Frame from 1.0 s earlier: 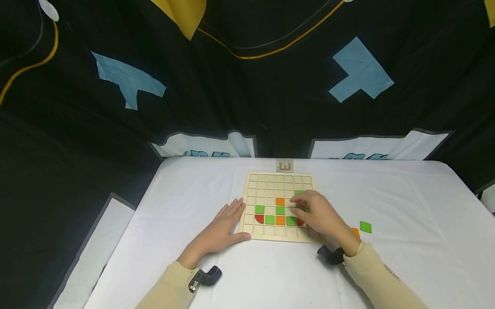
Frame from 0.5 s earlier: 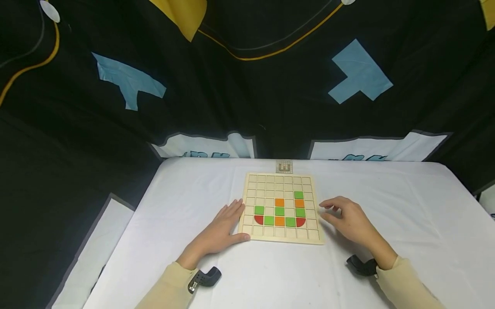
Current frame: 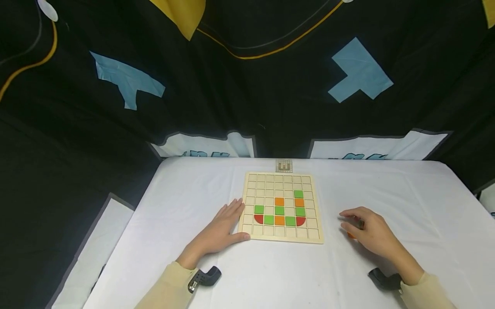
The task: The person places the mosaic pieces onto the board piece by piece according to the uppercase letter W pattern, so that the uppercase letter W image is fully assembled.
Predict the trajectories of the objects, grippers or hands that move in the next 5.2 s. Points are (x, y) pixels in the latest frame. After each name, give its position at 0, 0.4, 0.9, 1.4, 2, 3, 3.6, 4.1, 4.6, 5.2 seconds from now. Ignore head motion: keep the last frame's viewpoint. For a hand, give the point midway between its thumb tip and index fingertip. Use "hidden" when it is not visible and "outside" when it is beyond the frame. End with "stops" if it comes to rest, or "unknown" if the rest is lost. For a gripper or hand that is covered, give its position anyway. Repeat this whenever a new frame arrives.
orange square tile: (351, 234) (351, 234) (351, 234) (353, 233) (344, 226) (311, 213) (292, 207) (282, 204) (271, 203) (262, 200)
right hand: (334, 219) (340, 227) (346, 233) (347, 234) (338, 227) (306, 213) (287, 209) (277, 206) (266, 204) (257, 200)

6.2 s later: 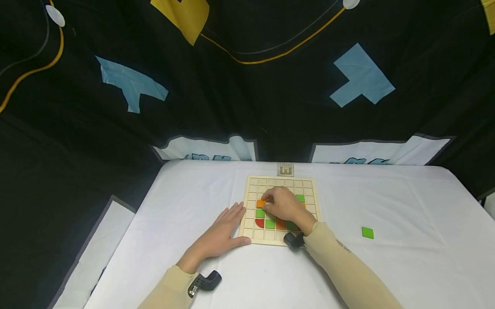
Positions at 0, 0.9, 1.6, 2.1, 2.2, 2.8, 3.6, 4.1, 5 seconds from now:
right hand: (257, 203) (258, 203) (283, 202) (311, 205) (318, 207) (346, 221) (358, 232) stops

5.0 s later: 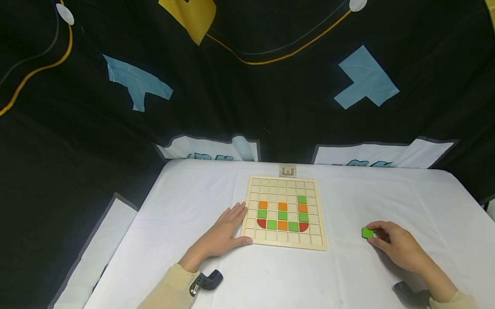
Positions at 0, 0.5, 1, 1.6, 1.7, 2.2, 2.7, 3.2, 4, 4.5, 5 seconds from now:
green square tile: (367, 233) (358, 225) (343, 219) (327, 214) (324, 214) (316, 211) (307, 205) (293, 198) (274, 197) (267, 196) (265, 196)
right hand: (360, 233) (350, 225) (335, 219) (320, 214) (318, 214) (309, 211) (301, 205) (286, 198) (267, 196) (262, 195) (259, 195)

